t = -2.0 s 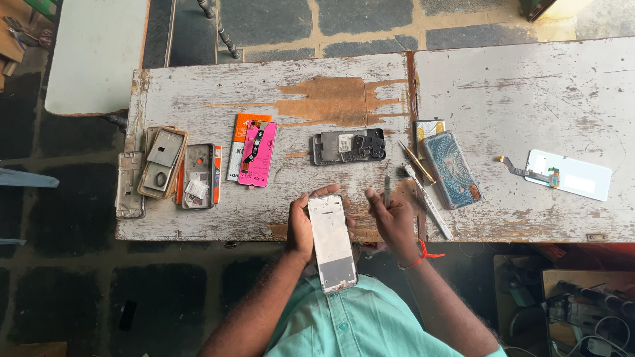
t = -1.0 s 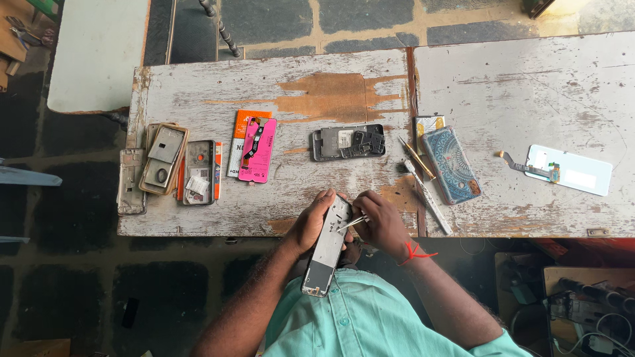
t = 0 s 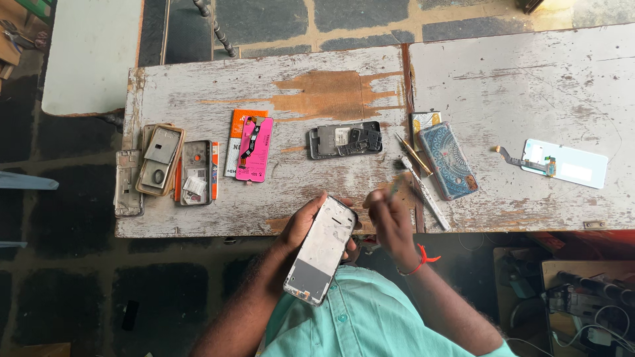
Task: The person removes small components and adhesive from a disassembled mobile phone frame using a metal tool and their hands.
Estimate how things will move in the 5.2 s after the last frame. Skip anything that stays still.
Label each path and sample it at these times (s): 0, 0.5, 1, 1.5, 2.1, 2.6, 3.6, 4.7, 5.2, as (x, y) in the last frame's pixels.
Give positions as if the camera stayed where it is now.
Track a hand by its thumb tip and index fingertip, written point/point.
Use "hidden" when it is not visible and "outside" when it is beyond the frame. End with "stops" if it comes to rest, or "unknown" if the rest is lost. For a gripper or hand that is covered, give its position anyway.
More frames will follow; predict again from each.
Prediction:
silver phone frame: (320, 249) (309, 241) (313, 235) (311, 239) stops
metal tweezers: (392, 190) (389, 241) (387, 234) (379, 232) (377, 231) (378, 229) (378, 208) (353, 194) (362, 190)
left hand: (319, 194)/(349, 204) (310, 195)/(338, 220) (314, 191)/(340, 218) (314, 199)/(339, 224) stops
right hand: (375, 194)/(366, 206) (369, 228)/(367, 221) (358, 227)/(356, 217) (353, 227)/(352, 217) (350, 226)/(352, 216) (352, 224)/(351, 214) (359, 209)/(359, 203) (345, 215)/(345, 203) (349, 211)/(348, 201)

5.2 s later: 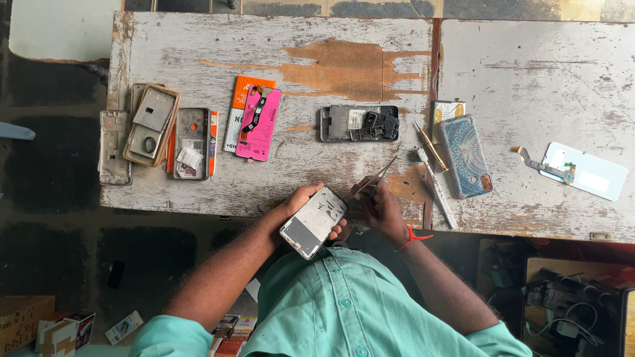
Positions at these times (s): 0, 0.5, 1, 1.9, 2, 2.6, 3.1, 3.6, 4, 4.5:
silver phone frame: (314, 222) (315, 221) (313, 222) (328, 237) (329, 236) (334, 236) (339, 238) (345, 230) (339, 227) (349, 238)
metal tweezers: (375, 177) (369, 178) (365, 181) (376, 184) (385, 182) (389, 175) (387, 185) (395, 173) (397, 180) (397, 180)
white cleaning brush: (438, 188) (438, 188) (438, 188) (438, 188) (438, 188) (438, 188) (438, 188) (438, 188) (431, 177) (438, 201)
left hand: (322, 182)/(343, 211) (322, 181)/(344, 209) (320, 181)/(343, 209) (323, 190)/(355, 215) (321, 190)/(355, 210) (329, 190)/(362, 206) (333, 197)/(361, 213) (324, 190)/(359, 176) (306, 176)/(346, 170) (331, 176)/(373, 187)
right hand: (358, 197)/(360, 187) (355, 198)/(354, 190) (356, 201)/(356, 188) (367, 203)/(360, 203) (373, 201)/(359, 195) (373, 192)/(366, 193) (365, 203)/(368, 200) (389, 181)/(387, 199) (424, 188)/(436, 179) (437, 208)/(437, 183)

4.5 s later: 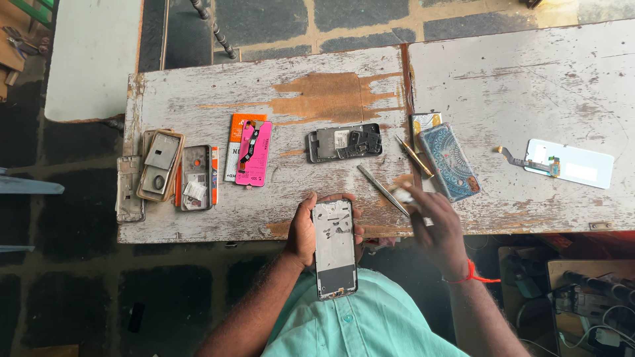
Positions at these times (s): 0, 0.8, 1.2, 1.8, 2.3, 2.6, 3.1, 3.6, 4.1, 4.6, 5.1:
silver phone frame: (334, 249) (338, 254) (327, 241) (330, 234) (326, 225) (326, 221) (326, 220) (323, 220) (325, 221) (327, 214) (325, 213)
metal tweezers: (384, 191) (384, 191) (384, 191) (384, 191) (384, 191) (384, 191) (384, 191) (384, 191) (368, 185) (401, 221) (367, 228)
white cleaning brush: (417, 206) (398, 214) (388, 220) (367, 221) (353, 210) (370, 235) (393, 254) (412, 199) stops
left hand: (312, 192)/(352, 198) (321, 201)/(357, 204) (306, 189)/(339, 195) (313, 192)/(335, 194) (298, 190)/(320, 185) (300, 189)/(322, 185) (294, 191)/(317, 183) (287, 191)/(310, 180) (296, 192)/(310, 181) (312, 195)/(310, 176) (313, 194)/(312, 175)
right hand: (413, 211)/(408, 187) (371, 221)/(364, 212) (362, 210)/(357, 198) (342, 212)/(338, 201) (328, 201)/(322, 191) (341, 226)/(333, 214) (373, 231)/(368, 222) (344, 214)/(343, 207) (360, 195)/(362, 190) (385, 217)/(386, 212) (341, 217)/(343, 208)

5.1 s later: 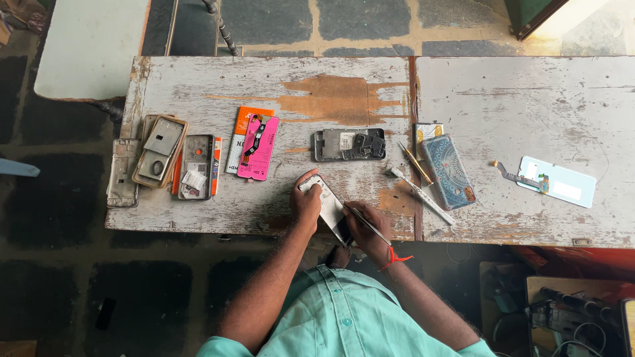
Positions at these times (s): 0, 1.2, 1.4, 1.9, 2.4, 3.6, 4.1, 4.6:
metal tweezers: (370, 226) (374, 237) (367, 229) (370, 230) (358, 221) stops
left hand: (318, 189)/(318, 171) (317, 191)/(319, 175) (317, 191)/(318, 174) (316, 191)/(317, 176) (316, 190)/(317, 173) (98, 203)/(79, 79) (60, 124)/outside (46, 52)/outside
right hand: (346, 213)/(349, 204) (349, 217)/(352, 210) (345, 217)/(346, 208) (347, 218)/(349, 211) (341, 216)/(342, 207) (327, 235)/(353, 216) (327, 235)/(352, 212) (324, 236)/(349, 212)

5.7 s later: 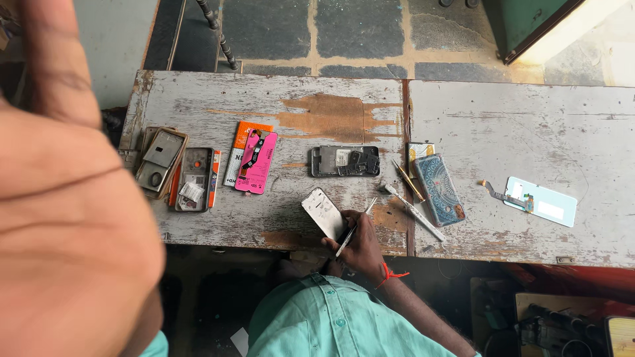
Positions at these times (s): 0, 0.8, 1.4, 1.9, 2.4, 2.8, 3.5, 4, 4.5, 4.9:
silver phone frame: (327, 218) (311, 212) stops
metal tweezers: (354, 229) (386, 232) (378, 250) (376, 248) (371, 246) (380, 256) (386, 246) (384, 244) stops
left hand: (175, 184)/(77, 97) (297, 194)/(294, 177) (308, 197)/(297, 179) stops
right hand: (325, 243)/(348, 215) (375, 231)/(368, 217) (360, 240)/(363, 233) (359, 242)/(361, 234) (354, 237)/(353, 228) (353, 240)/(353, 231) (362, 235)/(363, 224) (362, 233)/(363, 228) stops

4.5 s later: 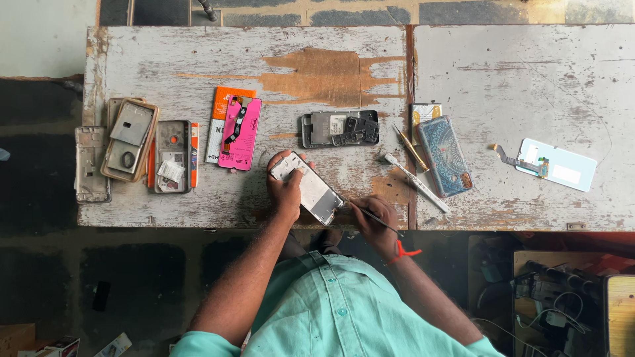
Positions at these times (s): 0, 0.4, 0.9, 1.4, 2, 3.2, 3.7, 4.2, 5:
metal tweezers: (375, 218) (377, 220) (368, 212) (369, 216) (367, 213) (370, 238) (360, 235) (388, 212) (350, 178)
right hand: (352, 207)/(356, 204) (354, 208)/(357, 205) (346, 202)/(353, 202) (349, 208)/(351, 203) (347, 205)/(349, 200) (351, 223)/(352, 215) (345, 219)/(344, 210) (361, 202)/(361, 199) (350, 195)/(350, 190)

